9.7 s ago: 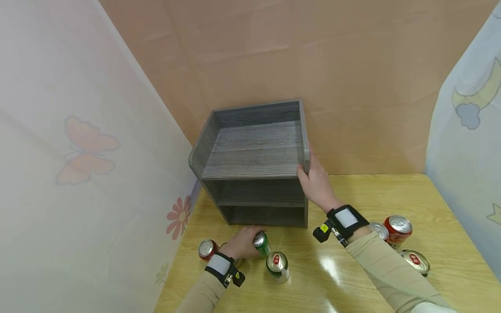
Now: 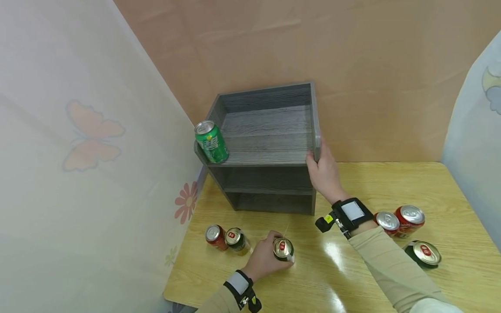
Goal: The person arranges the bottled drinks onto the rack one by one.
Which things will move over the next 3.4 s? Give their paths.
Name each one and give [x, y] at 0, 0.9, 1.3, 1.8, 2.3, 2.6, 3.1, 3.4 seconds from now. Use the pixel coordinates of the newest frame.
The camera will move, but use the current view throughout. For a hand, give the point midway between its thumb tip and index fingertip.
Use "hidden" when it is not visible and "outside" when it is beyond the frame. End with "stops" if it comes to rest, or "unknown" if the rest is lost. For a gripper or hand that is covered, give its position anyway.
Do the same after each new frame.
dark green and white can with gold lid: [284, 251] [267, 224] [257, 211] [250, 203] [241, 189] [240, 183] [238, 179] [239, 178]
left hand: [293, 252] [275, 225] [265, 212] [258, 201] [248, 186] [246, 181] [244, 178] [243, 173]

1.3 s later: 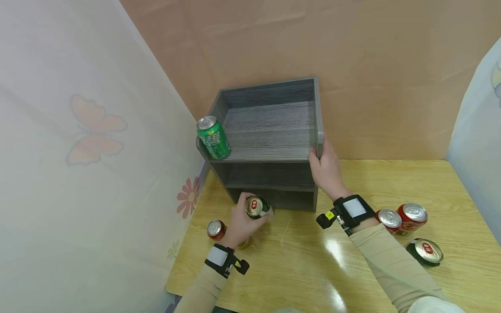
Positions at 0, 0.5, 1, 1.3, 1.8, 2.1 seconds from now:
dark green and white can with gold lid: [258, 208] [251, 199] [243, 185] [242, 179] [240, 175] [241, 174]
left hand: [267, 209] [260, 198] [249, 183] [247, 178] [245, 174] [245, 170]

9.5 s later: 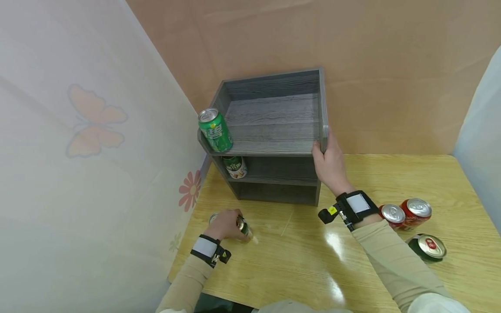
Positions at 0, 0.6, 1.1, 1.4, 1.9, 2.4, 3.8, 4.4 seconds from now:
dark green and white can with gold lid: [243, 229] [245, 229] [245, 229] [246, 225] [248, 217] [250, 207] [253, 192] [252, 188]
left hand: [249, 231] [248, 233] [247, 234] [249, 229] [251, 217] [253, 208] [260, 191] [259, 188]

